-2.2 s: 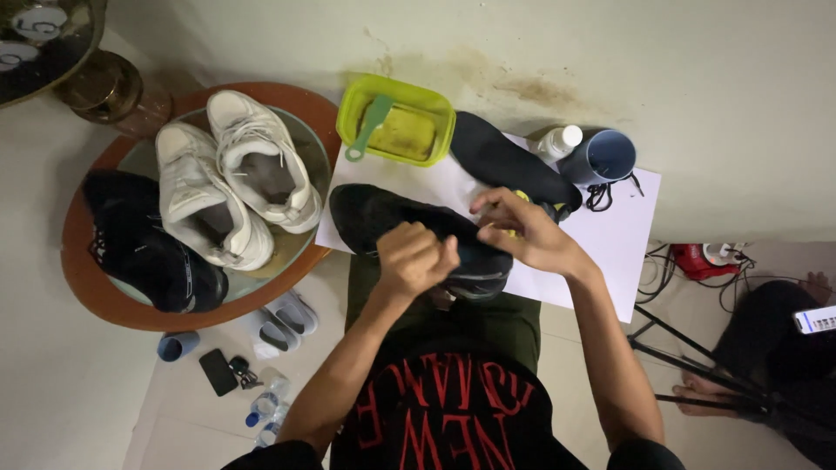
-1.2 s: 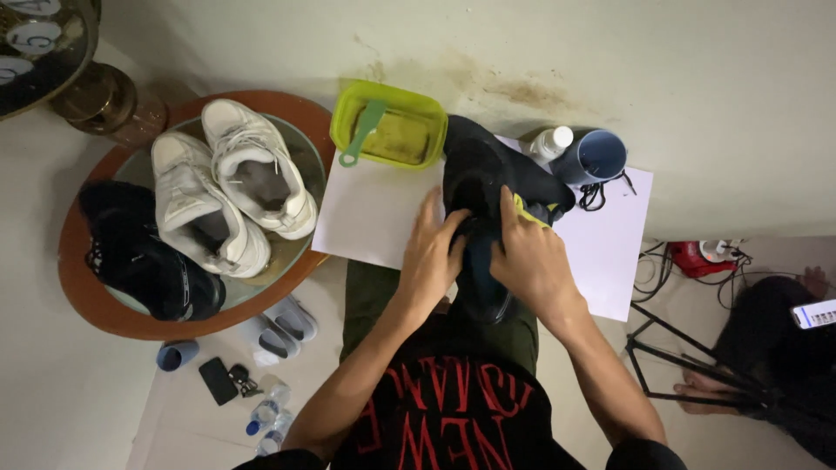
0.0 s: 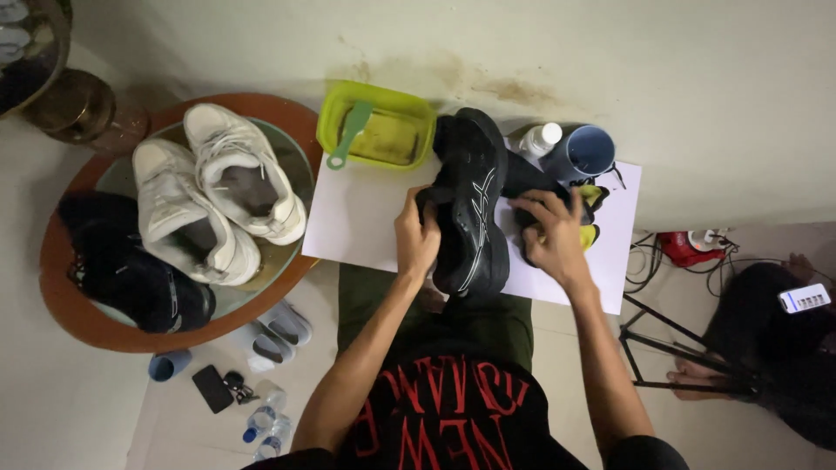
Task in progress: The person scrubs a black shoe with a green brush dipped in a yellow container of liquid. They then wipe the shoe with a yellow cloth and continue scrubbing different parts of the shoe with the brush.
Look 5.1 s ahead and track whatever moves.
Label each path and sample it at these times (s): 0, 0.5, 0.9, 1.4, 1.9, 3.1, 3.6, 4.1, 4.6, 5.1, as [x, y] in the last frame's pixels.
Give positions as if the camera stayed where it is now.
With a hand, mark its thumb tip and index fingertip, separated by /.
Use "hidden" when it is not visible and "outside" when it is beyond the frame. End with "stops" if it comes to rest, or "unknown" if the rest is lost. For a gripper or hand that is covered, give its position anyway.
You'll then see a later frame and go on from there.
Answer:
black shoe with white side stripes: [470, 205] [480, 207] [488, 207] [484, 206] [484, 215] [472, 209] stops
green scrub brush: [350, 133] [350, 133] [350, 133] [350, 133] [350, 133] [364, 124] [381, 129] [385, 133] [384, 118] [444, 221]
left hand: [429, 204]/[435, 190] [444, 176]/[436, 169] [444, 155]/[410, 129] [471, 195]/[463, 143] [461, 191]/[463, 143] [364, 148]/[355, 134] [377, 144]/[376, 139] [376, 147]/[377, 138] [375, 137]/[389, 123] [440, 235]/[442, 222]
right hand: [531, 234]/[511, 206] [503, 235]/[490, 156] [515, 242]/[480, 185] [493, 248]/[469, 196] [476, 213]/[476, 155] [477, 198]/[453, 150] [474, 199]/[450, 150] [476, 199]/[455, 151] [475, 196]/[455, 149] [485, 184]/[463, 149]

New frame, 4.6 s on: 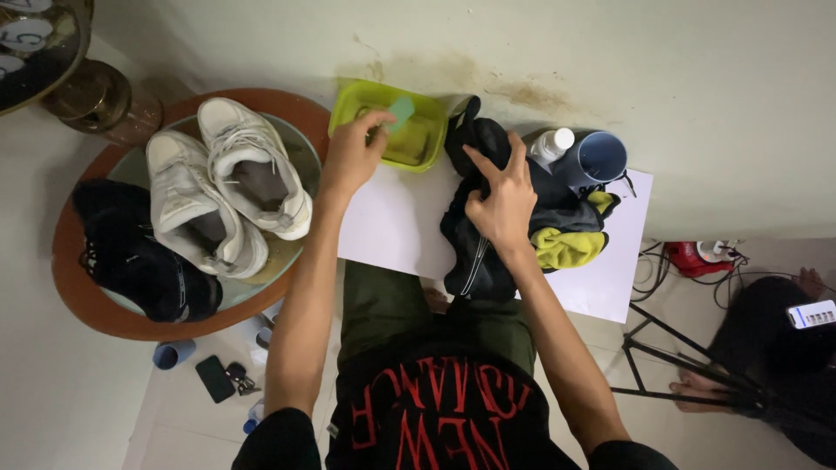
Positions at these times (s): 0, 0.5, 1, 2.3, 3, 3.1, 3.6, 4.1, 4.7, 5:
green scrub brush: [395, 116] [452, 224] [443, 241] [469, 213] [473, 204] [461, 231] [463, 236] [466, 235] [443, 246] [460, 213]
left hand: [384, 133]/[398, 120] [445, 236]/[448, 222] [431, 254]/[433, 251] [461, 227]/[465, 225] [461, 212]/[466, 208] [448, 243]/[451, 239] [457, 241]/[460, 243] [453, 249]/[455, 247] [431, 252]/[434, 253] [446, 223]/[451, 222]
right hand: [483, 198]/[464, 150] [493, 186]/[473, 150] [488, 183]/[459, 152] [502, 197]/[480, 161] [497, 195]/[471, 160] stops

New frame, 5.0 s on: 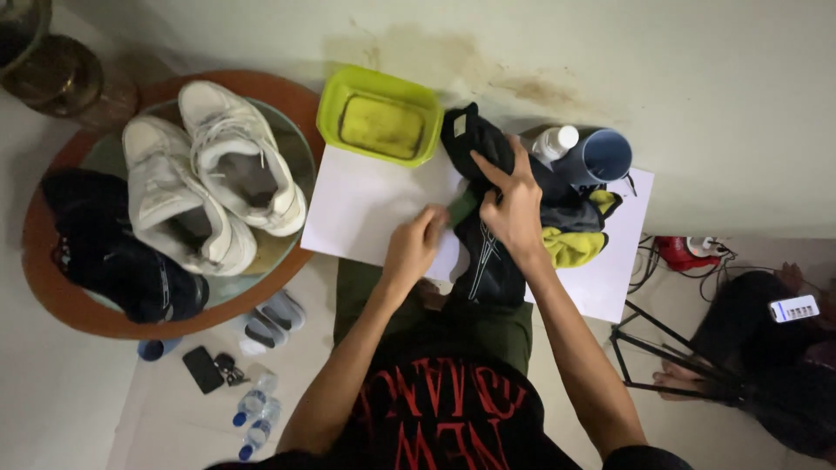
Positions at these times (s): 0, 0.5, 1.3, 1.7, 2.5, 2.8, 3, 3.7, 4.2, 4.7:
green scrub brush: [457, 210] [382, 120] [396, 112] [397, 112] [397, 114] [398, 114] [399, 112] [383, 124] [422, 171] [466, 199]
left hand: [441, 220]/[446, 218] [371, 124]/[370, 117] [377, 106]/[357, 120] [366, 107]/[362, 115] [377, 117]/[360, 120] [376, 111]/[361, 120] [381, 109]/[360, 108] [363, 137]/[368, 155] [396, 187]/[409, 201] [467, 209]/[459, 193]

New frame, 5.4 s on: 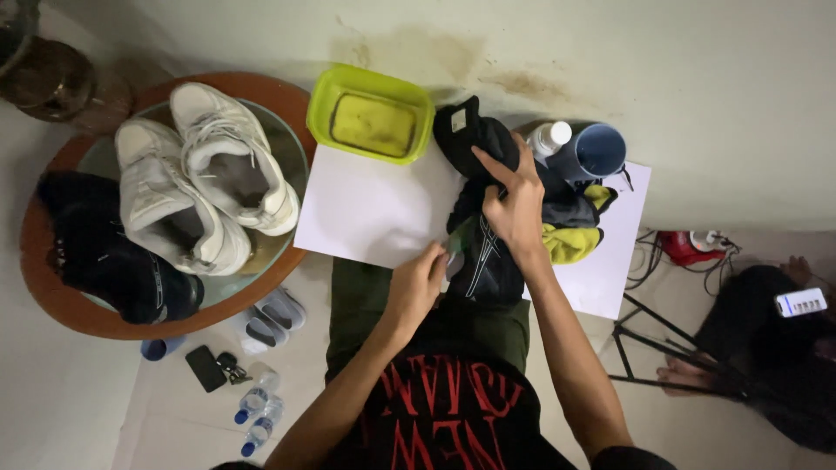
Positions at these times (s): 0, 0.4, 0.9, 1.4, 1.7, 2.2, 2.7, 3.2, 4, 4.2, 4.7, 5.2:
green scrub brush: [455, 243] [466, 200] [464, 196] [466, 197] [457, 226] [455, 226] [461, 214] [461, 212] [446, 259] [452, 213] [455, 220] [442, 229]
left hand: [445, 258]/[446, 255] [453, 224]/[458, 209] [452, 215]/[455, 201] [453, 217]/[457, 206] [446, 243]/[445, 244] [443, 242]/[440, 249] [453, 227]/[454, 225] [461, 226]/[459, 213] [435, 272]/[438, 268] [435, 225]/[438, 220] [441, 232]/[443, 230] [423, 234]/[429, 230]

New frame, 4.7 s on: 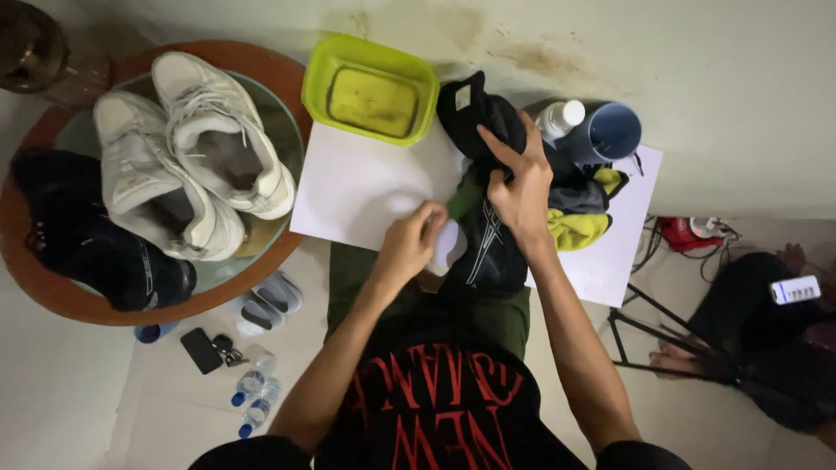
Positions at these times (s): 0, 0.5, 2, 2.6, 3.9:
green scrub brush: [457, 205] [443, 214] [457, 221] [473, 180] [454, 205]
left hand: [443, 217]/[445, 215] [423, 219]/[429, 215] [438, 225]/[445, 222] [456, 201]/[466, 182] [441, 213]/[427, 212]

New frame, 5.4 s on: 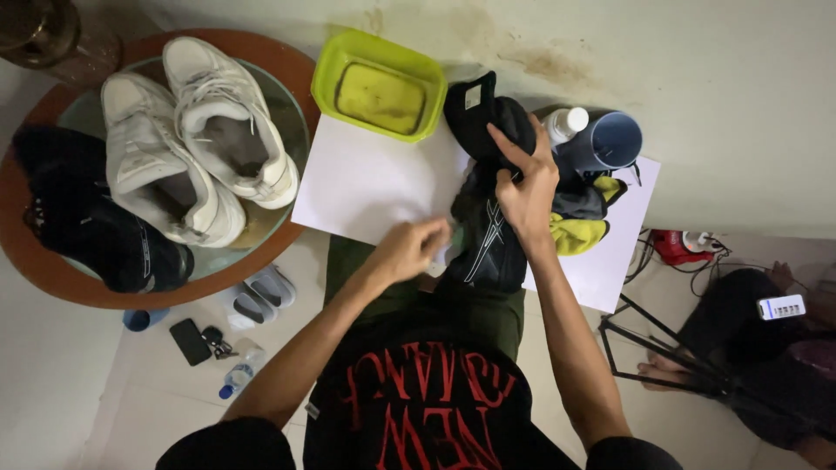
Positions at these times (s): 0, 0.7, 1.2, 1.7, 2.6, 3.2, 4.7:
green scrub brush: [456, 236] [453, 247] [455, 218] [446, 249] [457, 218] [461, 209] [453, 243]
left hand: [446, 239]/[448, 238] [440, 249]/[443, 250] [441, 219]/[445, 215] [440, 243]/[442, 245] [439, 231]/[443, 229] [449, 214]/[453, 214] [447, 247]/[453, 241]

